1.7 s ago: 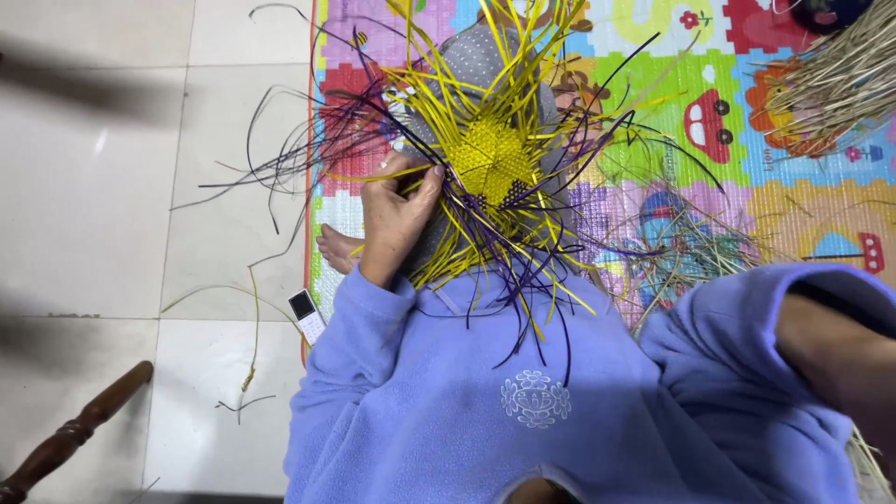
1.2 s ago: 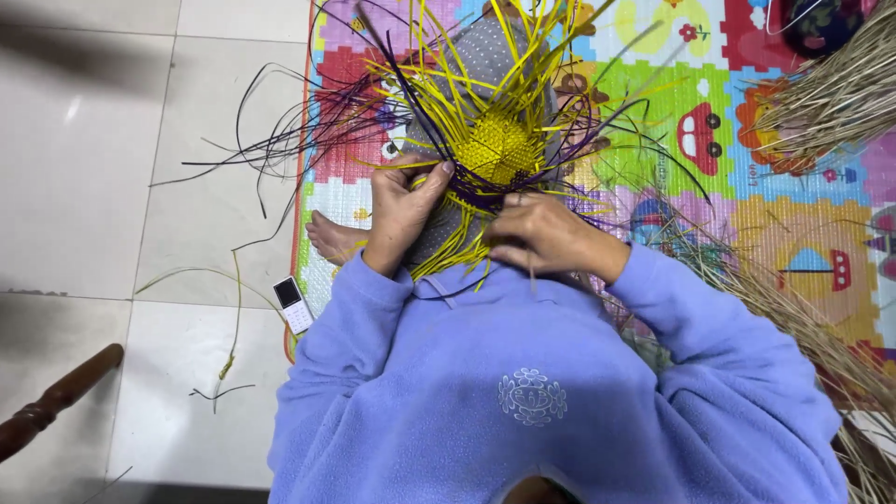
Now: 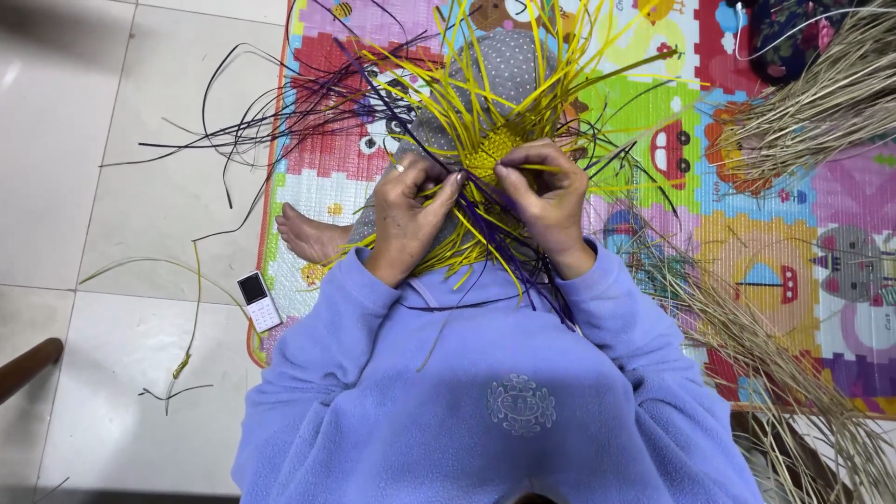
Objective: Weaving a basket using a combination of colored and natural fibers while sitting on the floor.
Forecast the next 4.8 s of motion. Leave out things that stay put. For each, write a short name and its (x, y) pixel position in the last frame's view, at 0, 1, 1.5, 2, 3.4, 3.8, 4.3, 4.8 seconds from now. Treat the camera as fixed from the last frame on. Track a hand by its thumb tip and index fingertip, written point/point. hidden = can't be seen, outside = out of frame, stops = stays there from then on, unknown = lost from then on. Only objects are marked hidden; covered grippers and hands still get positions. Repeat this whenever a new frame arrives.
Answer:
left hand: (458, 177)/(448, 182) (440, 181)/(442, 182) (443, 182)/(444, 179) (446, 181)/(448, 178) (444, 176)/(440, 173) (438, 169)/(438, 169) (439, 169)/(440, 164) (440, 174)/(445, 168)
right hand: (498, 173)/(502, 167) (467, 227)/(452, 200) (465, 189)/(468, 166) (467, 159)/(454, 160) (463, 130)/(450, 119) (452, 164)/(442, 151) (462, 175)/(443, 154) (461, 180)/(460, 172)

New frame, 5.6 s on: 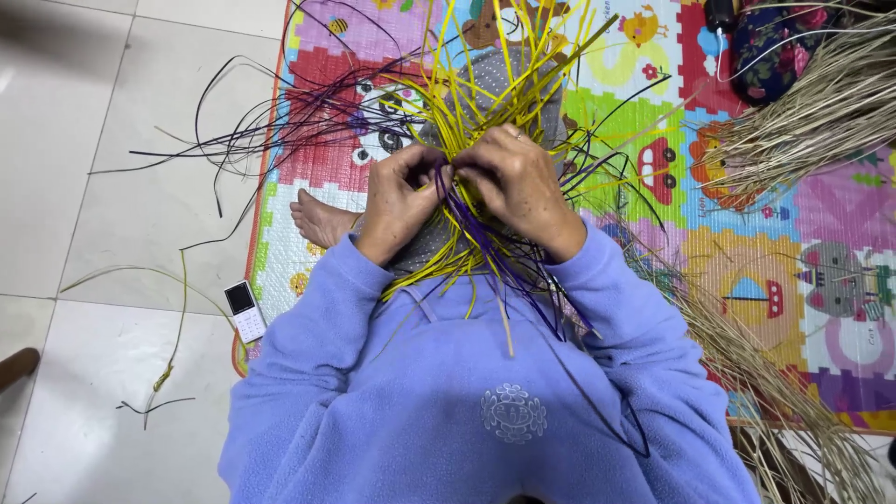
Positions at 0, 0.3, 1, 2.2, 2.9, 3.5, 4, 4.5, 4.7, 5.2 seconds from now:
yellow and purple partly woven basket: (480, 165) (480, 164) (482, 167) (495, 176) (493, 178) (492, 178) (494, 177) (491, 176) (488, 174) (488, 164)
left hand: (448, 171)/(446, 169) (445, 167)/(449, 165) (455, 173)/(443, 164) (445, 182)/(438, 186) (450, 192)/(442, 191) (447, 185)/(436, 183) (452, 187)/(437, 185) (439, 181)/(429, 182) (434, 191)/(428, 189) (438, 182)/(441, 176)
right hand: (464, 169)/(460, 163) (460, 171)/(457, 165) (469, 172)/(456, 157) (430, 233)/(419, 223) (428, 244)/(416, 233) (420, 244)/(415, 236) (420, 248)/(408, 239) (420, 244)/(406, 236) (419, 249)/(402, 236) (463, 186)/(461, 168)

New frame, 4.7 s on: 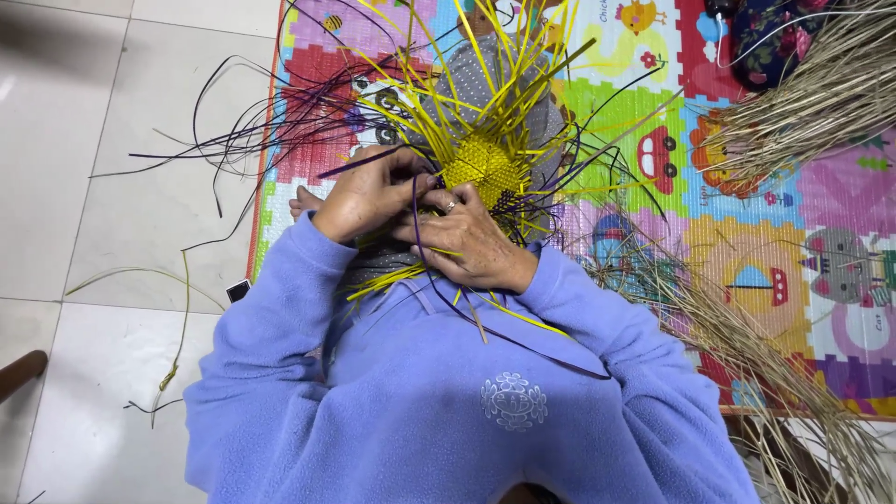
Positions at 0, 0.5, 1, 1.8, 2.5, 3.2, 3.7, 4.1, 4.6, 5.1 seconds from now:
yellow and purple partly woven basket: (482, 171) (482, 161) (472, 138) (490, 151) (483, 152) (488, 156) (476, 150) (484, 148) (477, 145) (476, 147)
left hand: (428, 190)/(423, 187) (433, 180)/(435, 174) (438, 174)/(435, 174) (446, 178)/(437, 178) (419, 173)/(418, 173) (431, 175)/(428, 171) (424, 177)/(418, 177) (433, 175)/(433, 168) (427, 175)/(419, 177) (435, 175)/(424, 172)
right hand: (414, 247)/(396, 235) (457, 183)/(454, 165) (482, 187)/(472, 161) (481, 178)/(481, 162) (475, 181)/(474, 165) (486, 193)/(483, 186) (466, 177)/(468, 164) (470, 179)/(472, 160) (475, 177)/(476, 168) (468, 180)/(471, 167)

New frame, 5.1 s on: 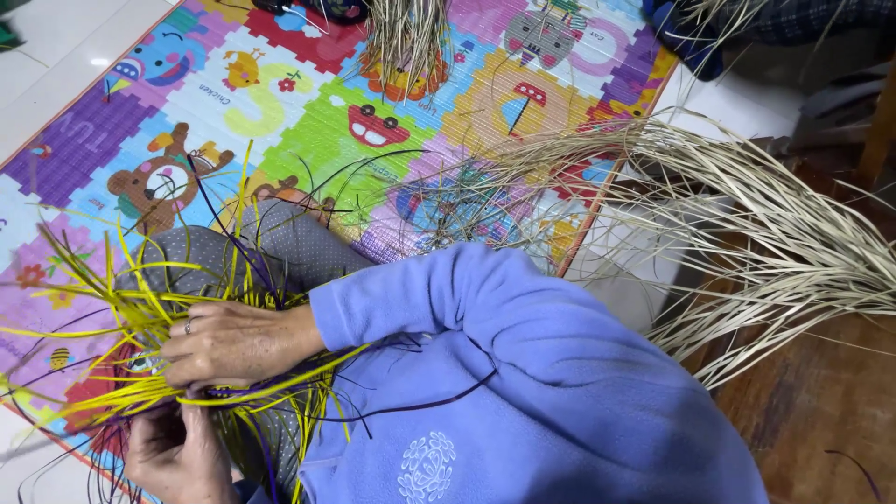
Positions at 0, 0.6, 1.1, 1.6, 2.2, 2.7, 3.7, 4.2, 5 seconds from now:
yellow and purple partly woven basket: (185, 347) (182, 345) (181, 346) (197, 352) (231, 340) (204, 335) (201, 369) (212, 364) (202, 371)
left hand: (193, 392)/(184, 400) (190, 404)/(186, 402) (199, 392)/(198, 396) (196, 400)/(198, 404) (198, 387)/(207, 400) (209, 378)/(179, 383) (196, 393)/(180, 390) (206, 384)/(191, 382) (176, 429)/(182, 417)
right hand: (198, 385)/(186, 377) (199, 396)/(173, 386) (189, 383)/(160, 384) (242, 394)/(233, 393) (290, 413)/(282, 408) (218, 368)/(184, 366) (201, 402)/(169, 414) outside (215, 387)/(177, 382)

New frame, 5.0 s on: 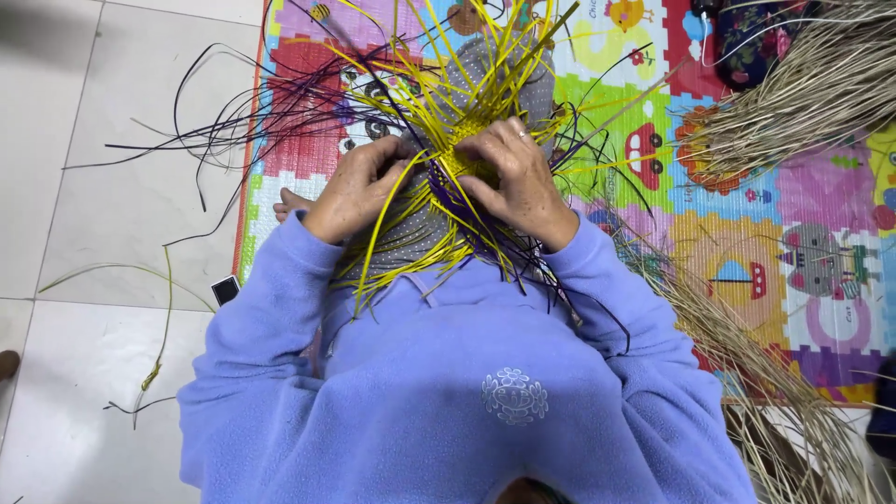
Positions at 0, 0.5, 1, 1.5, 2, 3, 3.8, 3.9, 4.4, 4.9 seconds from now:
left hand: (408, 169)/(415, 166) (425, 169)/(426, 169) (422, 168)/(426, 164) (429, 165)/(428, 161) (419, 161)/(426, 152) (427, 167)/(426, 167) (430, 166)/(430, 162) (430, 169)/(433, 163) (433, 157)/(432, 152) (429, 158)/(427, 158)
right hand: (458, 178)/(458, 147) (448, 177)/(456, 146) (477, 135)/(466, 112) (441, 150)/(438, 149) (431, 139)/(437, 145) (434, 144)/(428, 138) (443, 142)/(439, 145) (445, 135)/(436, 146) (448, 166)/(450, 170) (442, 152)/(444, 145)

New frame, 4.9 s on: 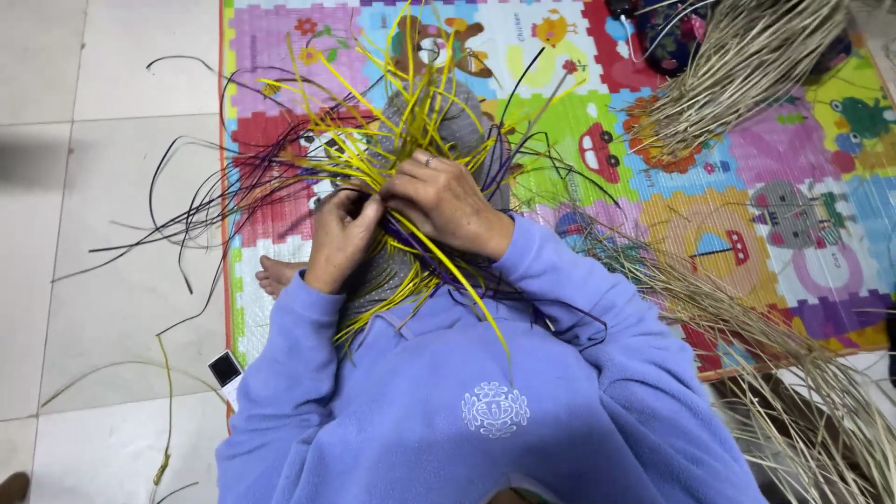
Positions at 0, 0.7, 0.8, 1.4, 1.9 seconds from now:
right hand: (385, 198)/(386, 191) (384, 203)/(386, 199) (392, 216)/(395, 214) (401, 196)/(388, 183) (403, 204)/(395, 203)

